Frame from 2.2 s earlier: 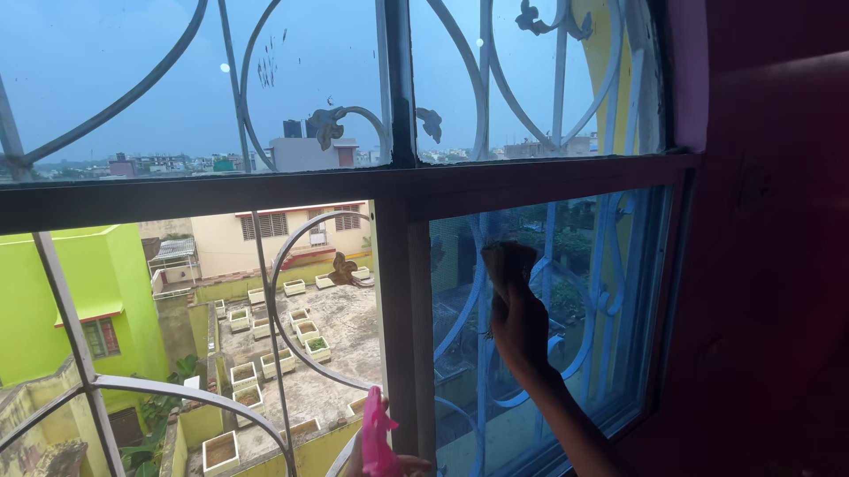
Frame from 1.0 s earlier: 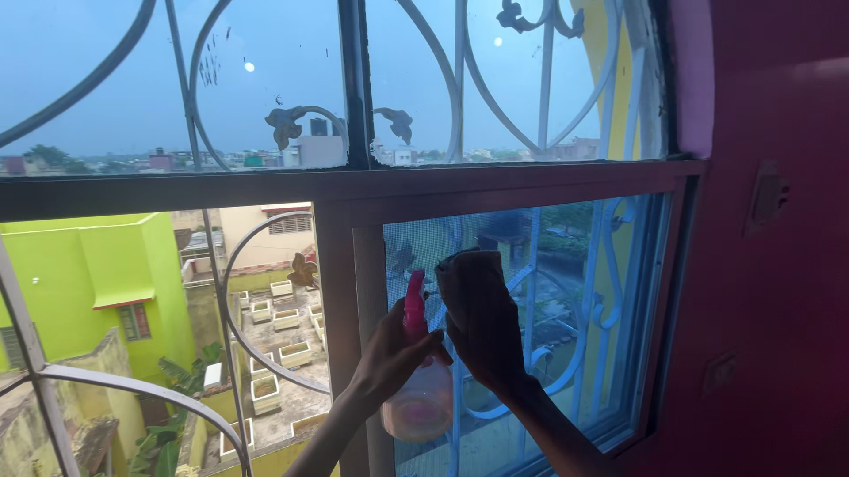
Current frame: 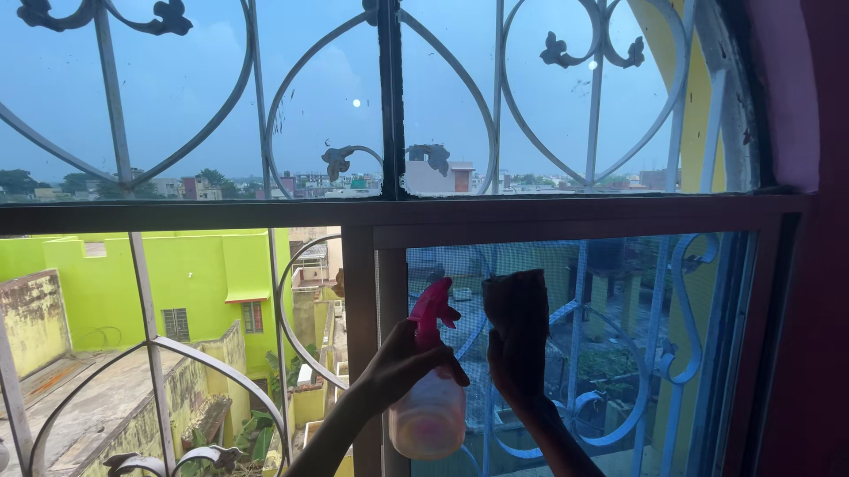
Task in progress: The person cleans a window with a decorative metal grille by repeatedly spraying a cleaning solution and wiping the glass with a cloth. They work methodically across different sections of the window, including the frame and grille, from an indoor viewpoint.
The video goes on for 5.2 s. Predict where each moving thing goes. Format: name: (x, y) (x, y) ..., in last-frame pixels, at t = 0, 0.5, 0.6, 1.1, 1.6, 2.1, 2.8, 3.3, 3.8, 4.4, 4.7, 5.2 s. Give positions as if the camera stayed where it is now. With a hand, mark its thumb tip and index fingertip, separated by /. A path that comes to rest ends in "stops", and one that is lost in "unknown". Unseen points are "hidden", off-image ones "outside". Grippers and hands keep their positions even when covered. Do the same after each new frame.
spray bottle with pink trigger: (427, 380) (425, 375) (423, 371) (417, 379) (402, 371) (371, 370) (366, 368) (381, 371) (394, 362) (390, 355) (384, 353) (373, 277)
dark cleaning cloth: (516, 305) (546, 327) (546, 327) (544, 326) (544, 326) (456, 302) (508, 286) (520, 286) (519, 288) (519, 290) (514, 295) (493, 300)
left hand: (452, 357)/(455, 308) (452, 349)/(458, 298) (447, 348)/(447, 278) (445, 357)/(456, 308) (431, 344)/(439, 287) (399, 349)/(410, 308) (392, 353)/(407, 311) (409, 357)/(426, 298) (421, 353)/(439, 292) (421, 343)/(436, 297) (411, 331)/(417, 312) (402, 264)/(416, 199)
right hand: (497, 333)/(517, 292) (523, 352)/(539, 314) (526, 351)/(536, 311) (527, 350)/(536, 305) (528, 336)/(535, 298) (428, 304)/(429, 287) (485, 282)/(491, 254) (496, 287)/(511, 252) (496, 287)/(512, 253) (498, 291)/(517, 254) (491, 292)/(500, 260) (461, 303)/(480, 269)

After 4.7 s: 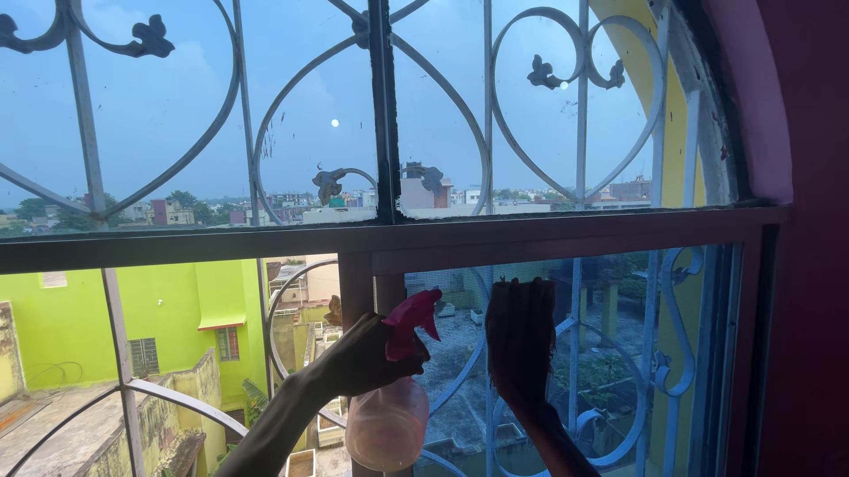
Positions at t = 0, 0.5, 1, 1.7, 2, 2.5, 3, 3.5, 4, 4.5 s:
spray bottle with pink trigger: (390, 390) (377, 309) (382, 277) (373, 277) (375, 281) (380, 285) (383, 283) (388, 279) (391, 290) (388, 323)
dark cleaning cloth: (521, 321) (500, 326) (482, 331) (513, 305) (556, 305) (459, 335) (466, 347) (498, 362) stops
left hand: (418, 364)/(422, 343) (406, 294)/(420, 226) (413, 257)/(419, 218) (399, 252)/(420, 195) (400, 255)/(413, 203) (411, 262)/(406, 219) (418, 258)/(412, 210) (428, 257)/(401, 213) (429, 270)/(423, 212) (438, 312)/(463, 251)
right hand: (496, 317)/(505, 285) (466, 331)/(485, 295) (448, 337)/(471, 300) (488, 304)/(488, 276) (534, 296)/(554, 265) (419, 334)/(424, 324) (437, 346)/(444, 318) (474, 357)/(498, 323) stops

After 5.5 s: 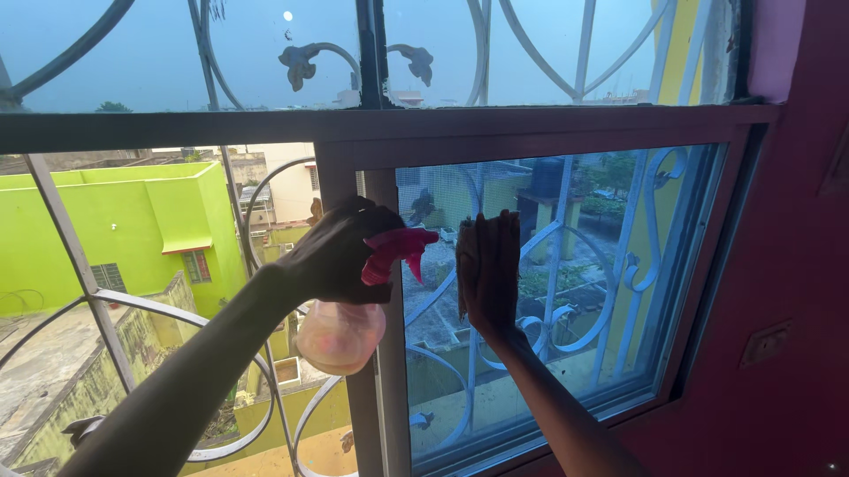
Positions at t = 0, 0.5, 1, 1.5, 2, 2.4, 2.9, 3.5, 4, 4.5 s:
spray bottle with pink trigger: (350, 307) (369, 311) (366, 316) stops
dark cleaning cloth: (487, 254) (489, 256) (444, 275) (478, 248) (526, 245) (451, 269) (442, 288) (508, 273) (489, 270) (463, 267)
left hand: (383, 289)/(408, 239) (395, 292)/(378, 267) (397, 299)/(383, 267) (394, 296)/(383, 266) (396, 298)/(380, 272) (393, 303)/(382, 271) (399, 302)/(389, 264) (391, 295)/(378, 267) stops
right hand: (464, 255)/(485, 217) (465, 254)/(485, 218) (393, 304)/(399, 268) (450, 259)/(464, 219) (509, 236)/(538, 205) (410, 281)/(425, 253) (391, 313)/(397, 288) (483, 272)/(498, 238) (464, 268)/(484, 235) (422, 286)/(435, 249)

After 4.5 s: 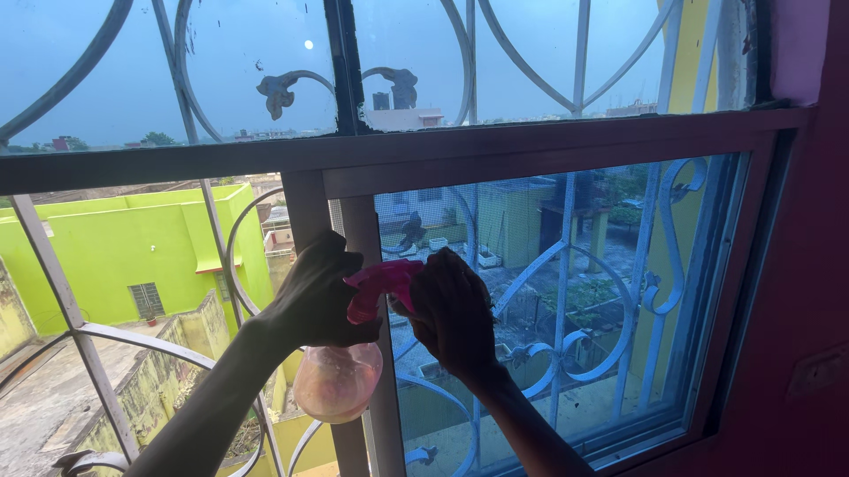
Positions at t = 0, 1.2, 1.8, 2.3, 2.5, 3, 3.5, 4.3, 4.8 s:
spray bottle with pink trigger: (346, 348) (340, 348) (345, 346) (345, 347) (346, 348) (346, 349) (277, 358) (141, 385) (6, 404)
dark cleaning cloth: (454, 291) (440, 289) (532, 250) (526, 261) (512, 267) (504, 280) (500, 287) (484, 292) (495, 289)
sliding mesh window screen: (553, 327) (553, 327) (553, 327) (553, 327) (553, 327) (557, 328) (495, 337) (406, 351) (312, 362)
left hand: (374, 324)/(361, 289) (360, 316)/(361, 292) (364, 323)/(360, 297) (364, 323)/(360, 298) (363, 321)/(353, 302) (364, 323)/(351, 304) (294, 330)/(284, 304) (211, 358)/(205, 321) (192, 359)/(191, 318)
right hand: (411, 312)/(423, 273) (393, 312)/(403, 274) (508, 255)/(541, 221) (498, 267)/(522, 231) (485, 283)/(502, 243) (479, 292)/(492, 259) (476, 304)/(485, 268) (462, 312)/(471, 278) (480, 307)/(485, 273)

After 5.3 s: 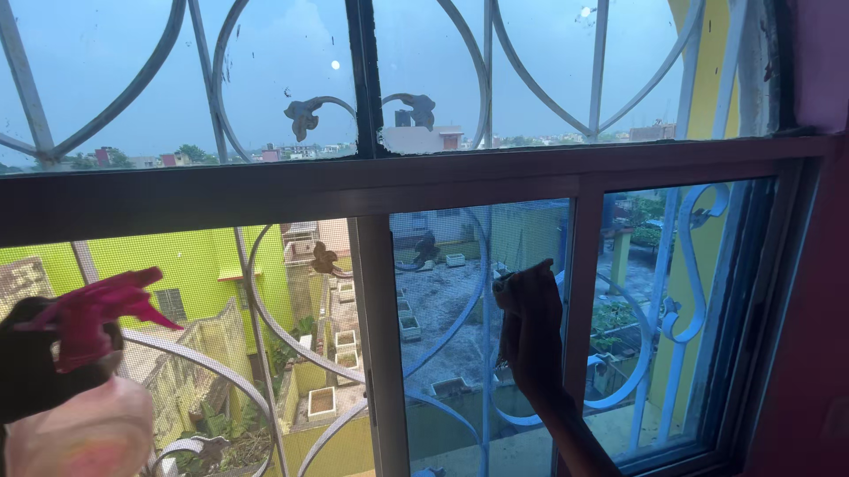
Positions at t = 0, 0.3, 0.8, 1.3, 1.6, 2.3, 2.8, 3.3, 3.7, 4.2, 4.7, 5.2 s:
spray bottle with pink trigger: (82, 391) (339, 343) (513, 299) (539, 328) (540, 327) (509, 324) (504, 310) (504, 320) (506, 321) (507, 333) (499, 340) (498, 344)
dark cleaning cloth: (528, 297) (576, 282) (572, 287) (460, 354) (440, 368) (411, 387) (446, 379) (559, 390) (576, 383) (584, 343) (586, 328) (580, 324)
sliding mesh window screen: (285, 371) (293, 363) (310, 353) (249, 354) (237, 353) (230, 370) (327, 380) stops
left hand: (203, 353)/(211, 312) (360, 311)/(388, 245) (510, 290)/(515, 282) (552, 290)/(529, 313) (556, 288)/(532, 309) (521, 288)/(502, 305) (520, 278)/(507, 288) (523, 286)/(524, 271) (525, 292)/(511, 250) (530, 312)/(533, 258) (521, 303)/(515, 257) (522, 307)/(522, 259)
right hand: (512, 313)/(519, 279) (563, 284)/(604, 251) (559, 295)/(590, 265) (493, 341)/(500, 327) (449, 349)/(455, 322) (387, 369)/(395, 334) (429, 389)/(434, 358) (550, 392)/(566, 377) (570, 390)/(586, 371) (575, 348)/(596, 324) (574, 331)/(593, 300) (568, 323)/(585, 294)

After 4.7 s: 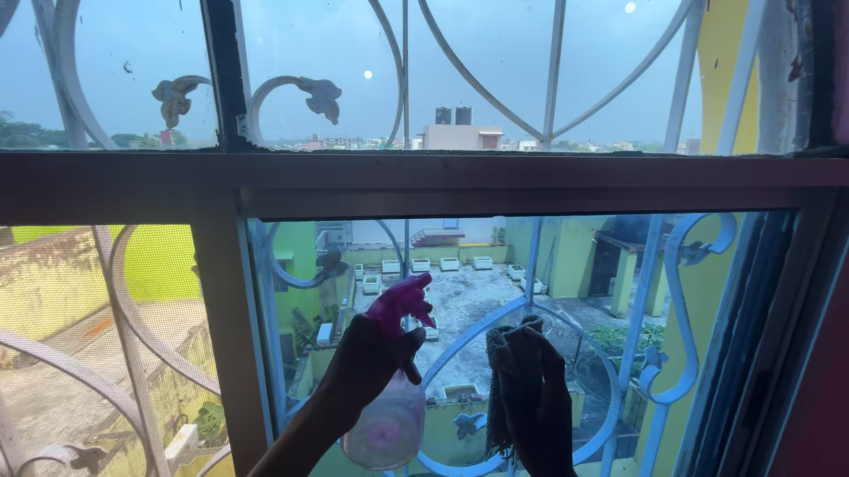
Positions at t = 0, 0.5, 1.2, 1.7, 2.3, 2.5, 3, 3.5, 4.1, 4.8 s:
spray bottle with pink trigger: (387, 382) (383, 387) (343, 409) (341, 388) (350, 386) (345, 383) (324, 364) (320, 367) (311, 364) (294, 338)
dark cleaning cloth: (517, 371) (508, 366) (478, 337) (460, 314) (457, 314) (457, 317) (458, 320) (452, 323) stops
left hand: (422, 337)/(426, 279) (422, 343)/(432, 283) (387, 366)/(402, 317) (383, 357)/(362, 355) (395, 375)/(355, 359) (394, 364)/(366, 357) (375, 343)/(396, 274) (378, 332)/(388, 278) (368, 325)/(367, 273) (345, 302)/(306, 242)
right hand: (504, 373)/(530, 337) (494, 363)/(519, 329) (463, 345)/(473, 311) (441, 321)/(474, 281) (440, 321)/(472, 279) (439, 322)/(471, 281) (442, 326)/(473, 285) (437, 331)/(451, 290) stops

